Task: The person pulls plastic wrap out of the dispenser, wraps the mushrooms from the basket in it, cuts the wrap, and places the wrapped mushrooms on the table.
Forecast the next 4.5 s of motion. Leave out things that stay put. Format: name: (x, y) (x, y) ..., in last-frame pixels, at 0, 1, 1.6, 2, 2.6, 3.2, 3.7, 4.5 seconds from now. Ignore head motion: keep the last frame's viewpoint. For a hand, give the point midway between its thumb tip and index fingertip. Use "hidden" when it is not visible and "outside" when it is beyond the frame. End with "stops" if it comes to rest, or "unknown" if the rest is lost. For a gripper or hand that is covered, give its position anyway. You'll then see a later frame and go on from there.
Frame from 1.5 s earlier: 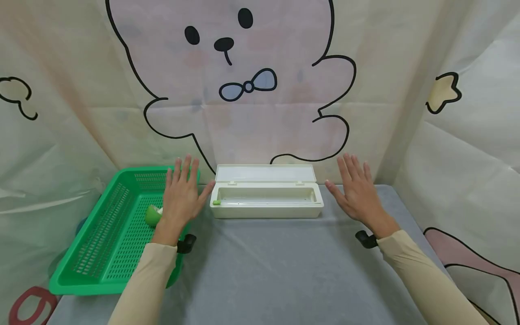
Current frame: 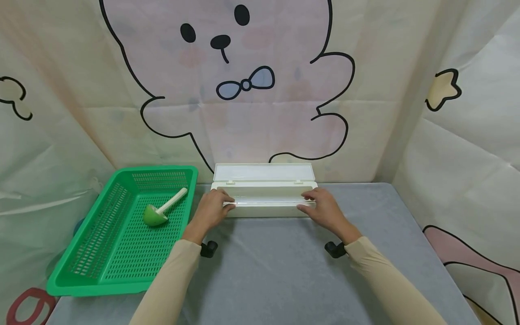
clear plastic wrap: (266, 200) (265, 200) (265, 197) (265, 197) (266, 194) (267, 190) stops
left hand: (238, 206) (234, 203) (233, 198) (232, 201) (229, 196) (228, 189) (228, 185) (226, 180)
right hand: (303, 203) (300, 205) (303, 198) (308, 200) (314, 192) (317, 185) (319, 184) (321, 179)

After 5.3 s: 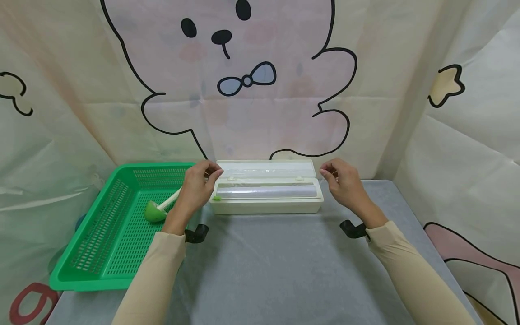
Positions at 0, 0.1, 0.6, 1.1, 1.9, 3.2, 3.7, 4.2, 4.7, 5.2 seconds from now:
left hand: (224, 172) (224, 172) (224, 171) (223, 170) (221, 166) (217, 164) (215, 165) (212, 166) (213, 170) (215, 182)
right hand: (326, 171) (327, 171) (328, 170) (328, 170) (332, 166) (337, 162) (338, 163) (340, 164) (340, 166) (340, 181)

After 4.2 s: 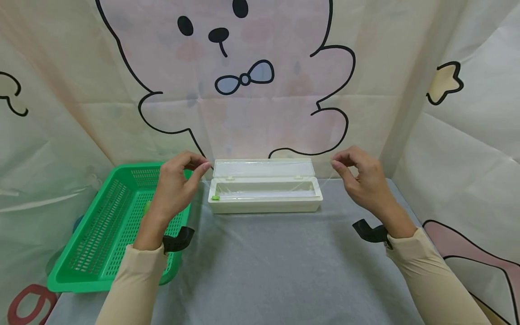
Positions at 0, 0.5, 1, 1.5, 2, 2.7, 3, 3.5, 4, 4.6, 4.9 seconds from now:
clear plastic wrap: (270, 178) (269, 179) (270, 188) (271, 211) (268, 230) (267, 235) stops
left hand: (210, 166) (211, 169) (213, 182) (220, 221) (225, 256) (229, 267) (229, 268) (228, 268) (232, 258) (233, 246) (229, 225)
right hand: (339, 163) (339, 165) (339, 180) (338, 215) (324, 255) (314, 267) (316, 266) (317, 261) (307, 242) stops

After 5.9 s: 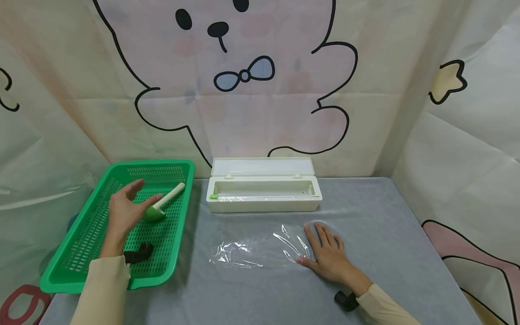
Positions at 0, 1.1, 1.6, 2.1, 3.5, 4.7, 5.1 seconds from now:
green-capped mushroom with white stem: (161, 204) (159, 203) (158, 202) (157, 196) (206, 182) (263, 223) (269, 232)
left hand: (152, 188) (156, 204) (153, 204) (152, 199) (202, 185) (260, 226) (264, 233)

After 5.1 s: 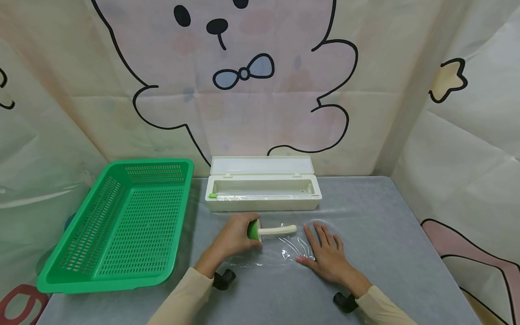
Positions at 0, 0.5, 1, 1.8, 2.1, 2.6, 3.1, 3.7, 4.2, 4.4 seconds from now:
green-capped mushroom with white stem: (268, 231) (268, 233) (267, 233) (263, 234) (263, 234) (263, 234) (265, 228) (264, 217) stops
clear plastic wrap: (267, 241) (267, 241) (267, 241) (267, 241) (267, 241) (265, 239) (266, 224) (266, 215) stops
left hand: (264, 233) (264, 236) (263, 235) (247, 234) (235, 248) (225, 259) (225, 243) (226, 217) stops
right hand: (305, 243) (305, 243) (306, 240) (304, 254) (306, 263) (310, 259) (315, 244) (315, 217) stops

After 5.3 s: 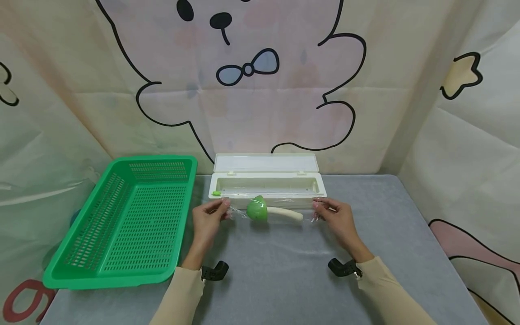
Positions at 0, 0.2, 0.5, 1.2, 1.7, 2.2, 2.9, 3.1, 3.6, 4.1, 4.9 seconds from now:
green-capped mushroom with white stem: (270, 210) (270, 206) (271, 201) (272, 195) (273, 195) (273, 195) (274, 210) (274, 216) (275, 233) (271, 236) (271, 234)
clear plastic wrap: (271, 208) (271, 204) (271, 198) (273, 194) (275, 193) (274, 193) (275, 205) (275, 212) (274, 225) stops
left hand: (231, 201) (231, 196) (230, 191) (230, 185) (228, 185) (227, 184) (227, 199) (228, 206) (231, 225) (232, 230) (231, 224)
right hand: (317, 203) (319, 198) (320, 193) (324, 188) (326, 187) (328, 187) (327, 200) (327, 207) (325, 225) (318, 230) (320, 225)

